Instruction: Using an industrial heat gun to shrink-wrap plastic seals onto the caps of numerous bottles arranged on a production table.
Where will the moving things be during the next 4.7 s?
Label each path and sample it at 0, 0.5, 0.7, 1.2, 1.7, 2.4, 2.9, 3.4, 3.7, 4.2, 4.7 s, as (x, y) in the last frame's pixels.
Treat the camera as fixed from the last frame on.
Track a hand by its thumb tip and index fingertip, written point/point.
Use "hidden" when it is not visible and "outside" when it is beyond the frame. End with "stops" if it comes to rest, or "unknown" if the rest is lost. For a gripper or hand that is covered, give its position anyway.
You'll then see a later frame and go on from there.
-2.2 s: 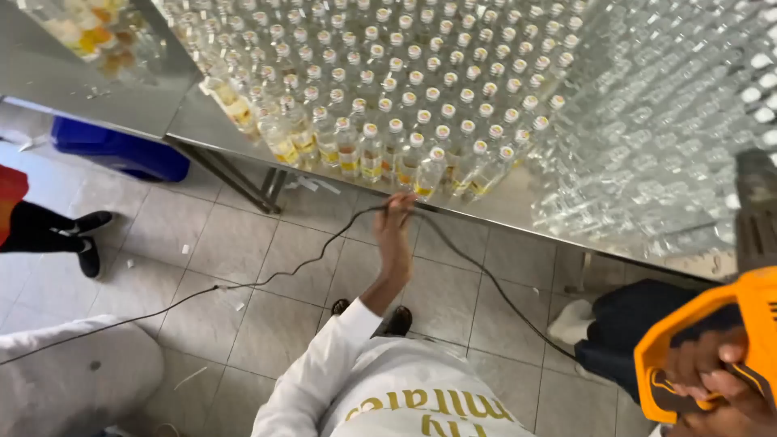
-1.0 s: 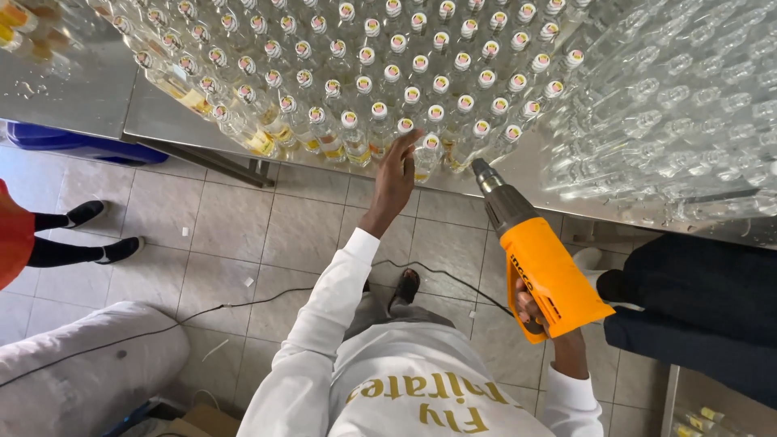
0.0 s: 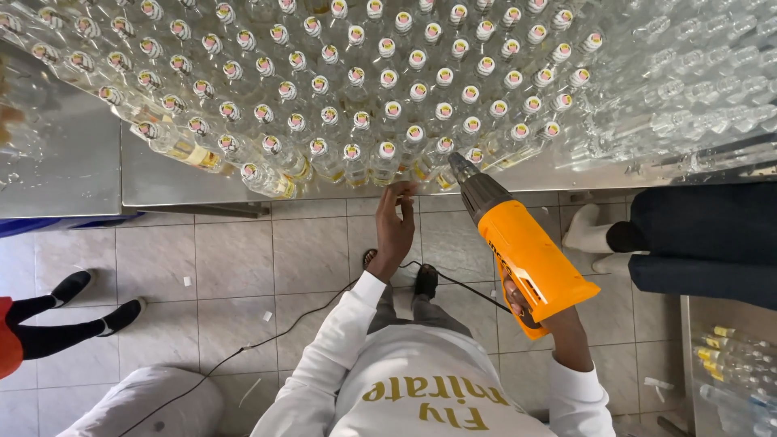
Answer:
orange heat gun: (520, 243) (496, 222) (499, 219) (484, 216) (469, 146) (698, 221) (707, 172) (681, 151) (660, 131) (619, 102) (585, 53)
black power cord: (410, 263) (410, 263) (410, 263) (410, 263) (410, 263) (420, 314) (410, 306) (418, 300) (415, 288) (410, 279) (408, 269)
left hand: (403, 197)/(414, 183) (378, 175)/(377, 150) (376, 175)/(372, 149) (360, 202)/(354, 178) (407, 287)/(430, 263) (333, 269)/(326, 271) (321, 252)/(314, 264) (326, 248)/(325, 260) (315, 248)/(316, 264) (303, 259)/(306, 275) (295, 275)/(303, 286)
right hand: (508, 285)/(509, 273) (485, 272)/(484, 260) (481, 268)/(480, 256) (464, 259)/(470, 273) (452, 189)/(444, 180) (677, 256)/(660, 255) (688, 207)/(672, 209) (668, 193)/(653, 193) (640, 175)/(630, 176) (604, 149)/(599, 149) (576, 103)/(570, 105)

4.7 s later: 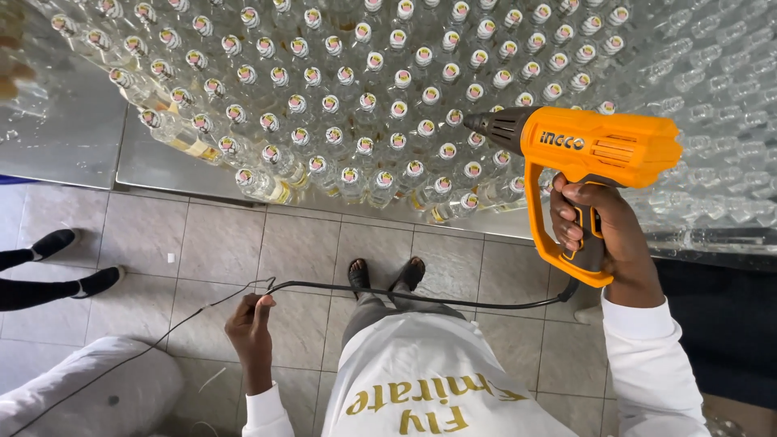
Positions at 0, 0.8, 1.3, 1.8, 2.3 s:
orange heat gun: (580, 146) (508, 68) (446, 44) outside outside
black power cord: (388, 293) (333, 269) (256, 246) (238, 223) (212, 199)
left hand: (267, 295)/(273, 307) (208, 313)/(217, 320) (140, 294)/(147, 312) (127, 295)/(138, 316) (116, 299)/(130, 317)
right hand: (565, 191)/(559, 191) (499, 119)/(495, 120) (436, 96)/(435, 99) (400, 50)/(400, 57) (395, 4)/(402, 14)

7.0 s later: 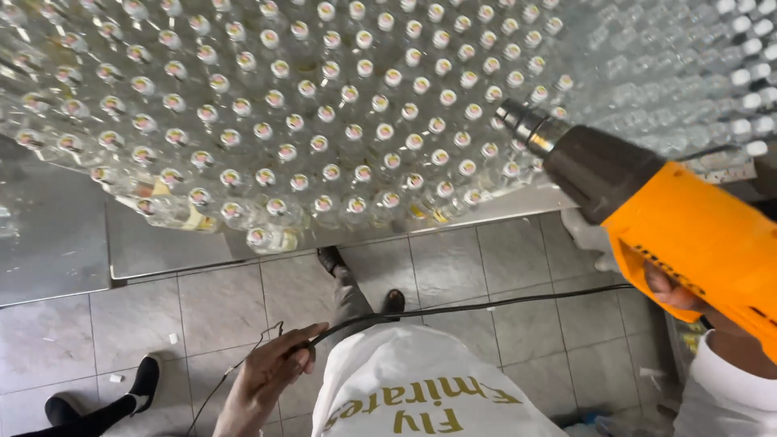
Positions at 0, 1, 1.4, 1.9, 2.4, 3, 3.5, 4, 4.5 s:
orange heat gun: (674, 218) (664, 226) (648, 198) (627, 235) (576, 204) (535, 175) (485, 151) (429, 134) (348, 90)
black power cord: (419, 313) (487, 363) (477, 352) (464, 363) (435, 354) (406, 335) (369, 327) (321, 314) (272, 306)
left hand: (303, 354)/(323, 326) (382, 413)/(393, 383) (371, 406)/(380, 376) (359, 401)/(369, 371) (327, 411)/(339, 378) (291, 396)/(304, 365) (247, 394)/(264, 361) (199, 382)/(219, 351) (143, 404)/(160, 368)
right hand: outside/(741, 234) (642, 249)/(649, 263) (628, 226)/(635, 236) (614, 266)/(624, 272) (570, 239)/(577, 246) (528, 209)/(539, 219) (483, 187)/(491, 194) (428, 171)/(441, 179) (350, 128)/(362, 138)

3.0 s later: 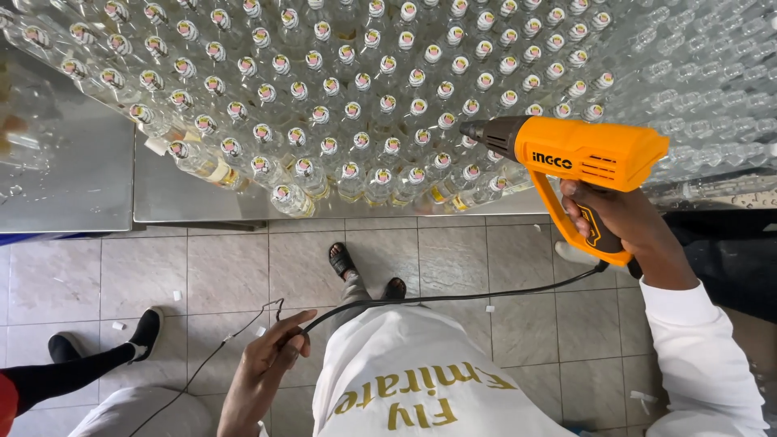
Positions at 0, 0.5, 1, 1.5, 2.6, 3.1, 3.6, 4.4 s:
orange heat gun: (573, 151) (526, 120) (472, 95) (397, 38) outside outside outside outside
black power cord: (419, 299) (384, 285) (337, 265) (291, 251) (292, 222) (267, 208) (277, 194) (255, 170)
left hand: (300, 340)/(315, 313) (257, 331)/(276, 304) (213, 313)/(234, 287) (156, 326)/(175, 295) (162, 350)/(174, 323) (162, 350)/(168, 322) (202, 334)/(217, 312) (221, 318)/(219, 286)
right hand: (561, 185)/(570, 197) (518, 156)/(525, 166) (465, 133)/(477, 145) (393, 79)/(404, 91) outside outside outside outside

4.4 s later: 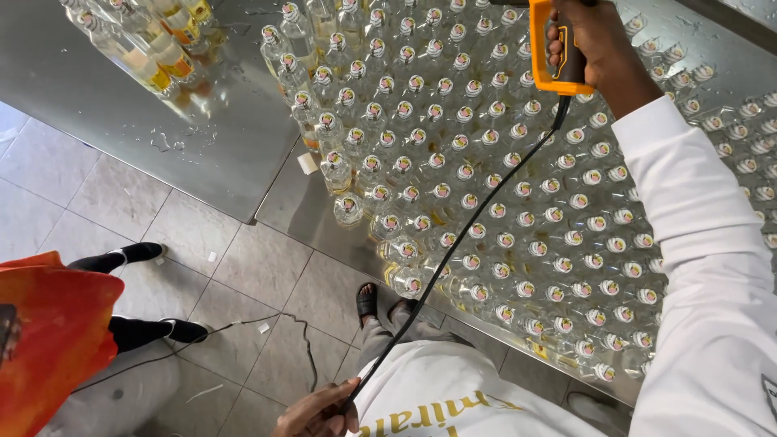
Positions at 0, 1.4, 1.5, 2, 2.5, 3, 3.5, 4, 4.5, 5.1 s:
orange heat gun: (552, 42) outside outside outside outside (601, 400) (538, 370) (600, 385) (588, 365) (603, 283)
black power cord: (431, 285) (479, 364) (487, 401) outside outside outside (390, 362) (421, 352) (384, 367) (358, 342)
left hand: (347, 416)/(358, 383) (347, 394)/(373, 370) (357, 408)/(386, 386) outside outside outside/(378, 432) (374, 342)/(368, 308) (406, 324)/(388, 292) (324, 340)/(319, 316) (271, 293)/(271, 301)
right hand: (551, 1)/(556, 19) outside/(771, 366) outside/(770, 434) outside outside outside/(586, 435) (550, 420)/(535, 414) outside/(573, 423) (568, 410)/(561, 400) (587, 319)/(571, 320)

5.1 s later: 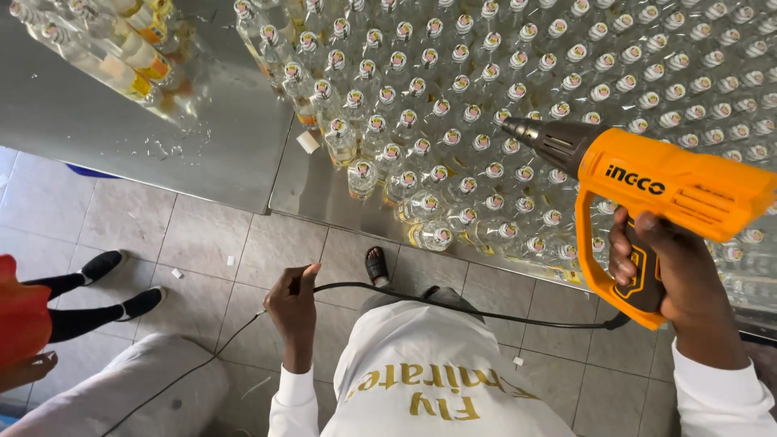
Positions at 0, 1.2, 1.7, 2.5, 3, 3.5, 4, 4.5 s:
orange heat gun: (649, 180) (768, 98) (772, 121) (682, 80) outside outside outside outside
black power cord: (407, 296) (441, 290) (447, 281) (412, 298) (396, 246) (394, 224) (392, 197) (397, 179)
left hand: (313, 266)/(315, 275) (289, 247)/(306, 252) (299, 238)/(319, 245) (254, 279)/(281, 282) (260, 308)/(281, 302) (292, 320)/(296, 305) (316, 316)/(315, 298) (344, 324)/(340, 298)
right hand: (640, 217)/(620, 225) (772, 135)/(732, 153) outside/(764, 178) (700, 141)/(682, 135) outside outside outside outside

